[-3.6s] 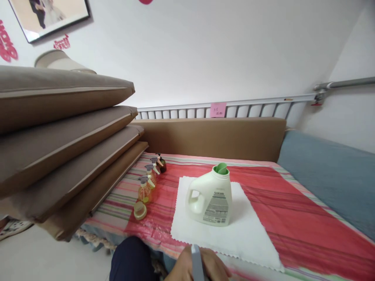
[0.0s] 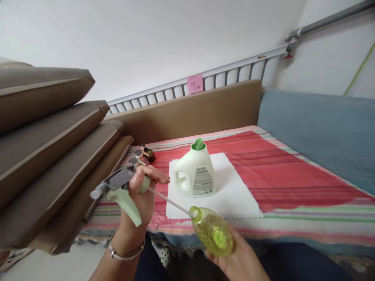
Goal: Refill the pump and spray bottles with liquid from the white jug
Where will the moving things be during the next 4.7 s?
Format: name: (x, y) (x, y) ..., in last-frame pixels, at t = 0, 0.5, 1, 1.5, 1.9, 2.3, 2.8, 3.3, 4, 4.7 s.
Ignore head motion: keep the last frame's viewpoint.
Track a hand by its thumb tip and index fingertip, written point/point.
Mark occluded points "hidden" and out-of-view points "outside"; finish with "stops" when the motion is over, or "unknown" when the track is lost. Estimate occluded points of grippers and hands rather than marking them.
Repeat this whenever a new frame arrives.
white jug with green spout: (198, 172) (198, 172) (201, 173) (214, 171) stops
ribbed yellow translucent bottle: (212, 232) (238, 206) (265, 179) (294, 149) (294, 149) (290, 147) (286, 143) (288, 139) (288, 137) (285, 133)
gray and pale green spray head with tube: (121, 183) (167, 177) (184, 174) (197, 172) stops

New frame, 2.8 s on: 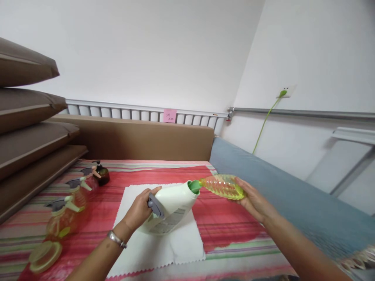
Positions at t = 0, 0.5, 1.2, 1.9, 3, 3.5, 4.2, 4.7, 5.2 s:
white jug with green spout: (171, 207) (172, 207) (171, 207) (170, 207) (157, 210) (152, 212) stops
ribbed yellow translucent bottle: (223, 187) (224, 184) (224, 183) (223, 179) (191, 163) (182, 160) (183, 159) (185, 163) (194, 165)
gray and pale green spray head with tube: (156, 206) (156, 206) (156, 206) (155, 206) (141, 211) (138, 213) stops
left hand: (149, 204)/(161, 187) (149, 204)/(161, 188) (149, 204)/(161, 188) (148, 205)/(160, 188) (137, 210)/(145, 191) (133, 213)/(140, 194) (133, 213)/(140, 193) stops
right hand: (234, 178)/(229, 178) (234, 175)/(230, 175) (231, 173)/(229, 172) (227, 169)/(227, 166) (187, 164)/(191, 146) (182, 158)/(185, 143) (183, 158)/(187, 142) (185, 159)/(190, 145) (202, 160)/(202, 154)

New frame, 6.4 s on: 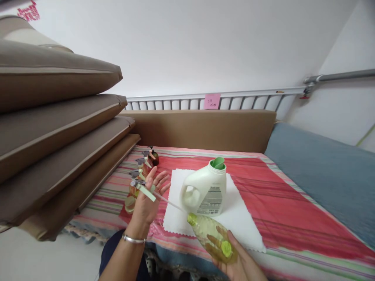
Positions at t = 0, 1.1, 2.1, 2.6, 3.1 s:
ribbed yellow translucent bottle: (212, 238) (197, 231) hidden hidden hidden
gray and pale green spray head with tube: (141, 186) (156, 209) (149, 204) (153, 200) (158, 215)
left hand: (151, 177)/(155, 167) (169, 197)/(178, 189) (165, 195)/(170, 205) (167, 195)/(172, 206) (170, 210)/(174, 217)
right hand: (226, 229)/(216, 226) (212, 220)/(203, 212) unknown

